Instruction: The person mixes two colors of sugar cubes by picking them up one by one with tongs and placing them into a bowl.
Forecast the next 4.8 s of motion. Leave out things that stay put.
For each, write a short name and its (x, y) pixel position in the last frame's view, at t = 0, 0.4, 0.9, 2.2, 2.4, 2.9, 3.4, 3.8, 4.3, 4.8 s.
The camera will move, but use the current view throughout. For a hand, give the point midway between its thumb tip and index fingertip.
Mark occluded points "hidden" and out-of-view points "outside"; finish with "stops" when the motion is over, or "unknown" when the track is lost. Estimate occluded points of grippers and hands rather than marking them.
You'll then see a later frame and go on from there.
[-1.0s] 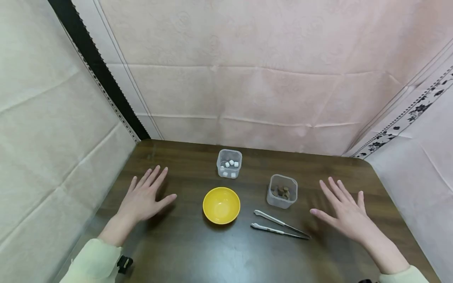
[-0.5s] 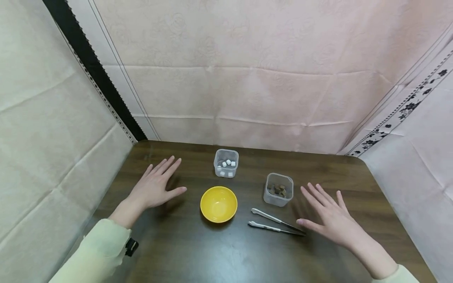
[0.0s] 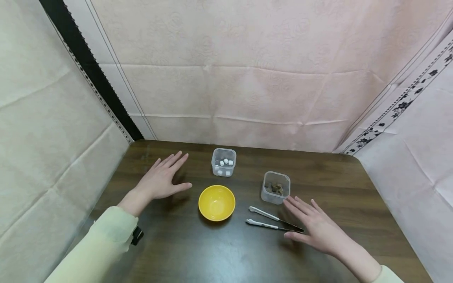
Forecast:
metal tongs with white tips: (275, 223) (275, 223) (275, 223) (270, 221) (269, 222) (270, 222) (269, 221) (270, 219) (269, 211) (272, 201)
right hand: (281, 218) (271, 225) (266, 224) (262, 219) (262, 219) (262, 220) (263, 218) (262, 217) (263, 210) (265, 202)

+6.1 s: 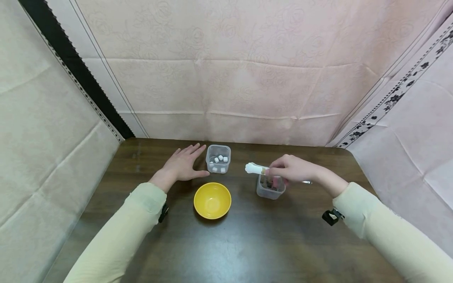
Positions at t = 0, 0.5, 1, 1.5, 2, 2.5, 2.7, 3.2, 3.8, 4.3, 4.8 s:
metal tongs with white tips: (274, 173) (273, 170) (273, 168) (267, 157) (259, 150) (253, 149) (252, 149) (247, 147) (232, 147) stops
right hand: (267, 176) (266, 174) (265, 172) (257, 162) (249, 155) (244, 154) (243, 153) (240, 152) (232, 151) stops

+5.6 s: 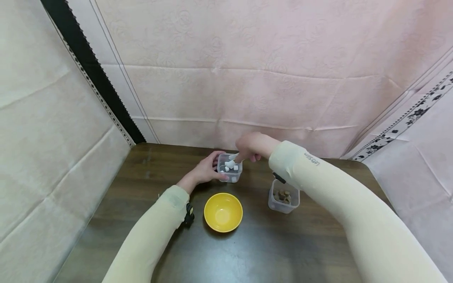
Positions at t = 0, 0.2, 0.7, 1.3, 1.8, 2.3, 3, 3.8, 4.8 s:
metal tongs with white tips: (239, 158) (236, 160) (232, 162) (228, 164) (228, 165) (228, 166) (233, 159) (242, 167) (236, 200)
white sugar cube: (226, 168) (226, 168) (226, 168) (226, 168) (227, 168) (227, 168) (229, 165) (229, 175) (224, 206)
right hand: (242, 160) (239, 162) (235, 161) (232, 162) (231, 160) (231, 162) (236, 159) (246, 172) (237, 203)

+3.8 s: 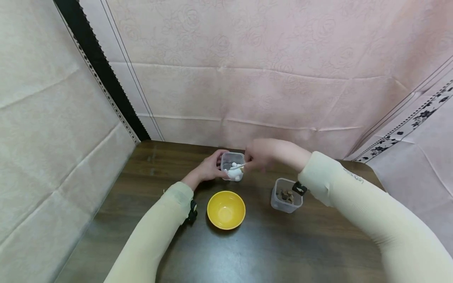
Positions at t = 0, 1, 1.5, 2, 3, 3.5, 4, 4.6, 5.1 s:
metal tongs with white tips: (246, 166) (239, 198) (233, 203) (229, 206) (235, 205) (237, 198) (249, 183) (255, 159) (258, 152)
white sugar cube: (233, 173) (227, 204) (224, 208) stops
right hand: (249, 170) (240, 201) (236, 203) (233, 204) (240, 204) (243, 198) (253, 185) (258, 162) (258, 155)

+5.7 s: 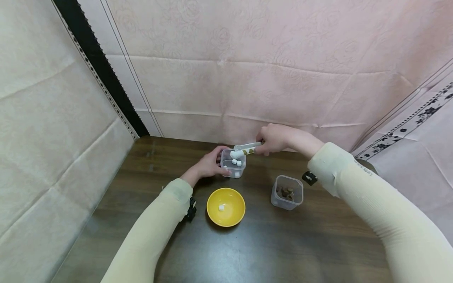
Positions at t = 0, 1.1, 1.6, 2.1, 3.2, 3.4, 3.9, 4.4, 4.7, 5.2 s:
metal tongs with white tips: (256, 147) (254, 143) (252, 145) (244, 152) (235, 159) (235, 160) (234, 160) (234, 160) (235, 156) (243, 151)
right hand: (257, 151) (252, 148) (254, 149) (249, 152) (238, 155) (237, 155) (237, 156) (237, 156) (240, 155) (250, 152)

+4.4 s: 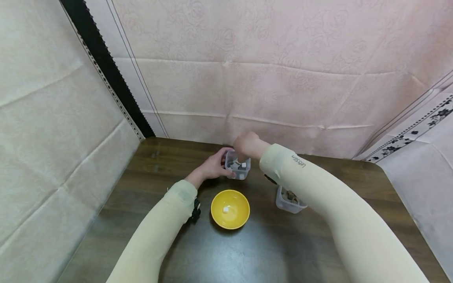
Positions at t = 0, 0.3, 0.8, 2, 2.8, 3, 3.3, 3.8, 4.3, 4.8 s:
metal tongs with white tips: (239, 162) (240, 158) (248, 152) (261, 175) (258, 186) (255, 190) (251, 196) (243, 202) stops
white sugar cube: (238, 164) (236, 164) (239, 160) (243, 184) (240, 196) (239, 200) (237, 206) (235, 208) stops
right hand: (241, 157) (244, 156) (255, 153) (268, 177) (264, 188) (261, 191) (257, 196) (249, 200) (244, 200) (248, 198)

